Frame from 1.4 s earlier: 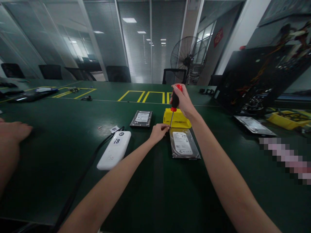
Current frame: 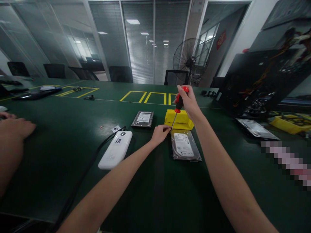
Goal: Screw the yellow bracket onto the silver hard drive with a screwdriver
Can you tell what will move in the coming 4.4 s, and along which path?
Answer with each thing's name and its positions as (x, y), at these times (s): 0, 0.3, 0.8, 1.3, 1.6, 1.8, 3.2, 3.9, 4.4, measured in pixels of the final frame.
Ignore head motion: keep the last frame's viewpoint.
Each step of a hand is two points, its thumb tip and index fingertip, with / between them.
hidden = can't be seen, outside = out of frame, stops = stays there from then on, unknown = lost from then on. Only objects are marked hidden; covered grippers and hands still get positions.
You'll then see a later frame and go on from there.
right hand: (179, 86)/(180, 88) (181, 86)/(180, 89) (182, 85)/(180, 88) (177, 88)/(183, 89) (184, 84)/(178, 87) (179, 87)/(178, 90) (183, 86)/(176, 89) (186, 85)/(179, 85) (179, 89)/(183, 89)

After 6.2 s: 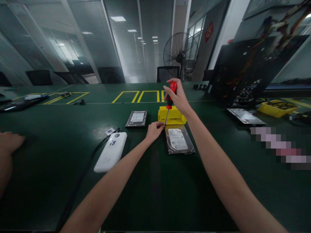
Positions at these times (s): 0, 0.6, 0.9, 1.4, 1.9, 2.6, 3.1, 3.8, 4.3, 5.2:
right hand: (166, 86)/(167, 81) (166, 85)/(167, 82) (169, 82)/(167, 79) (164, 85)/(169, 86) (165, 86)/(169, 87) (164, 86)/(168, 86) stops

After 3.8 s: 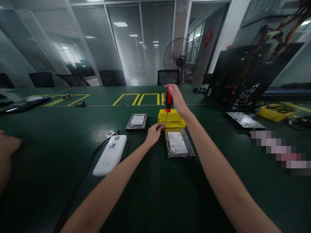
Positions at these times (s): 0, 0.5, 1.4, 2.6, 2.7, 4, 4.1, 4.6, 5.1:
right hand: (170, 86)/(165, 88) (165, 89)/(167, 90) (167, 87)/(166, 90) (167, 87)/(167, 91) (164, 89)/(168, 89) (171, 85)/(167, 90) (172, 84)/(166, 89) (162, 92)/(164, 89) (163, 90)/(160, 86)

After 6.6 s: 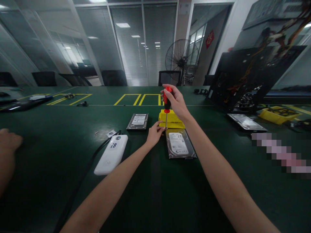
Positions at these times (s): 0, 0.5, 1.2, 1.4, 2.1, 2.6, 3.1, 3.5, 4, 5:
left hand: (165, 128)/(164, 122) (164, 128)/(164, 123) (164, 129)/(165, 124) (164, 129)/(165, 124) (158, 125)/(156, 115) (159, 127)/(157, 116) (159, 127)/(161, 124) (165, 129)/(165, 129) (165, 129)/(165, 127) (162, 124)/(164, 124)

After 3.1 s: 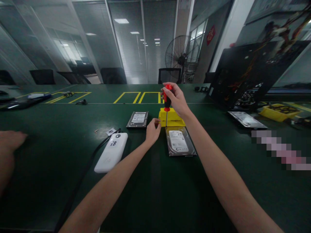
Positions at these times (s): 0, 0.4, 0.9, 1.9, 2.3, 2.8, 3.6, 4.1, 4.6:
left hand: (159, 125)/(161, 121) (165, 127)/(166, 126) (165, 127)/(165, 125) (162, 122)/(164, 121) (162, 123)/(165, 122) (164, 126)/(165, 122) stops

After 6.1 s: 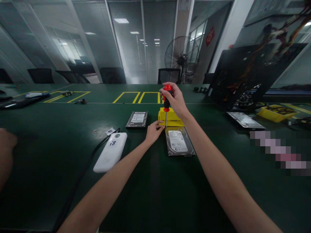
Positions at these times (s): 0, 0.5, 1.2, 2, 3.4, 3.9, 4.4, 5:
left hand: (164, 127)/(164, 123) (164, 127)/(164, 123) (164, 127)/(164, 123) (164, 127)/(165, 123) (161, 127)/(159, 120) (162, 127)/(162, 124) (165, 129)/(165, 128) (163, 129)/(165, 127)
right hand: (161, 90)/(163, 86) (163, 90)/(163, 85) (164, 89)/(168, 85) (164, 89)/(167, 85) (167, 87)/(170, 84) (169, 86)/(170, 86) (168, 86)/(166, 83) (168, 87)/(167, 85)

